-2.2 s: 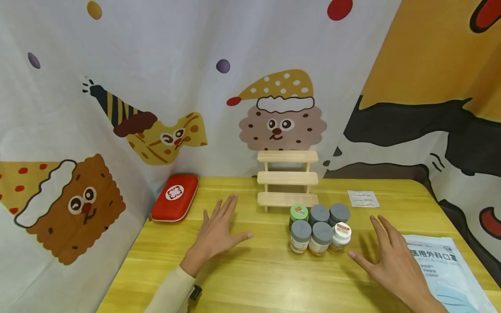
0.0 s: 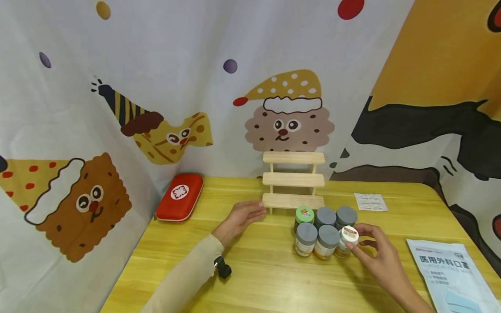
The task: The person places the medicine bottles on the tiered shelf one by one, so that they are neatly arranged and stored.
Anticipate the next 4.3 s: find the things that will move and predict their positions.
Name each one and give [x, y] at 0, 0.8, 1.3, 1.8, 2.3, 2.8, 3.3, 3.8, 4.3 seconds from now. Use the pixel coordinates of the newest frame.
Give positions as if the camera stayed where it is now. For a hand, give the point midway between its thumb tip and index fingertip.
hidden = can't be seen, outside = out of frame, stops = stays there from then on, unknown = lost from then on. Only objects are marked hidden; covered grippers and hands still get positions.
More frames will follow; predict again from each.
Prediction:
small white bottle with yellow label: [348, 241] [350, 240] [354, 237] [353, 222] [345, 191] [309, 175] [290, 159] [278, 147] [272, 144]
right hand: [353, 236] [353, 235] [361, 229] [360, 214] [352, 184] [318, 168] [294, 150] [283, 137] [274, 133]

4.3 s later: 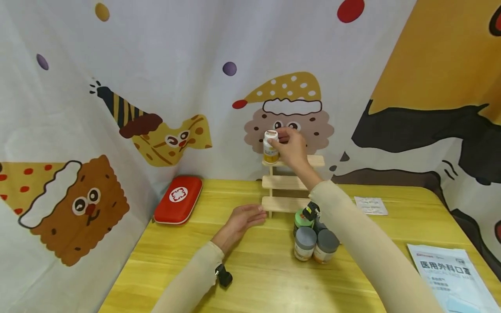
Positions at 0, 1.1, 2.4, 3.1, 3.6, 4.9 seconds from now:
right hand: [273, 135] [277, 135] [304, 163] [321, 200] [327, 229] [330, 243]

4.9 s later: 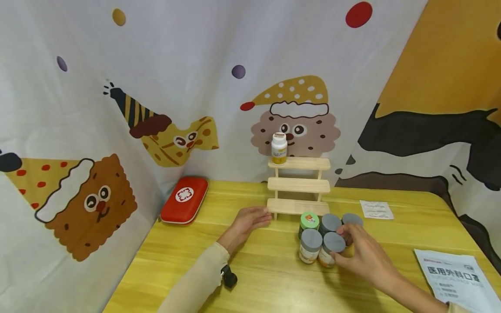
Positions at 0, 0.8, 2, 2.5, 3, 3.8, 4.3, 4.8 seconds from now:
gray-capped bottle with orange label: [331, 249] [338, 250] [319, 178] [309, 155] [300, 150] stops
right hand: [335, 246] [342, 244] [325, 169] [315, 147] [306, 141] [303, 139] [310, 146] [316, 168]

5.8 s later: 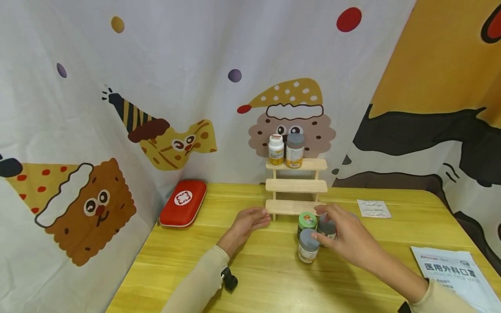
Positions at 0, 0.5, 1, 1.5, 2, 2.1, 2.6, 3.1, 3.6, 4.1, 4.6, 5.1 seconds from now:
gray-capped bottle with white and orange label: [308, 246] [308, 246] [308, 246] [308, 246] [309, 247] [309, 246] [315, 230] [320, 199] [318, 172] [319, 153] stops
right hand: [314, 224] [313, 239] [312, 242] [312, 243] [312, 242] [313, 241] [320, 224] [325, 191] [323, 162] [324, 144] [322, 142] [322, 138]

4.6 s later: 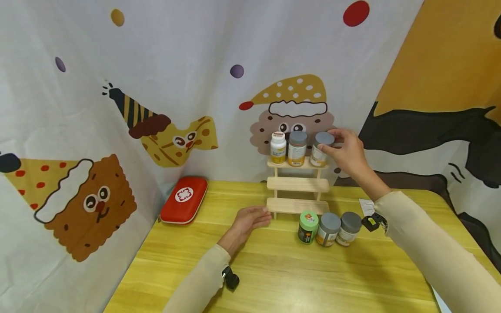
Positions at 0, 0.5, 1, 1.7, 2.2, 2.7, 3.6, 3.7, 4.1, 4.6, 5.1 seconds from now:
gray-capped medicine bottle: [348, 229] [348, 229] [348, 229] [348, 229] [348, 229] [348, 229] [348, 229] [348, 229] [348, 223] [350, 198] [329, 185]
right hand: [325, 140] [325, 136] [331, 143] [346, 165] [352, 190] [358, 211] [353, 222] [352, 222] [355, 214] [356, 190] [337, 176]

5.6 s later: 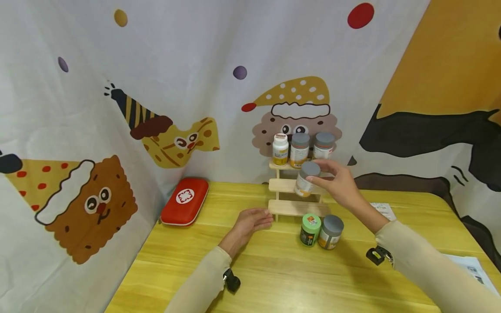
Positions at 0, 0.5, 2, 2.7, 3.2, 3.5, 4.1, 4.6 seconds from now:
gray-capped medicine bottle: [307, 179] [288, 174] [279, 173] stops
right hand: [311, 169] [293, 166] [284, 166] [311, 181] [328, 200] [333, 213] [332, 224] [333, 223]

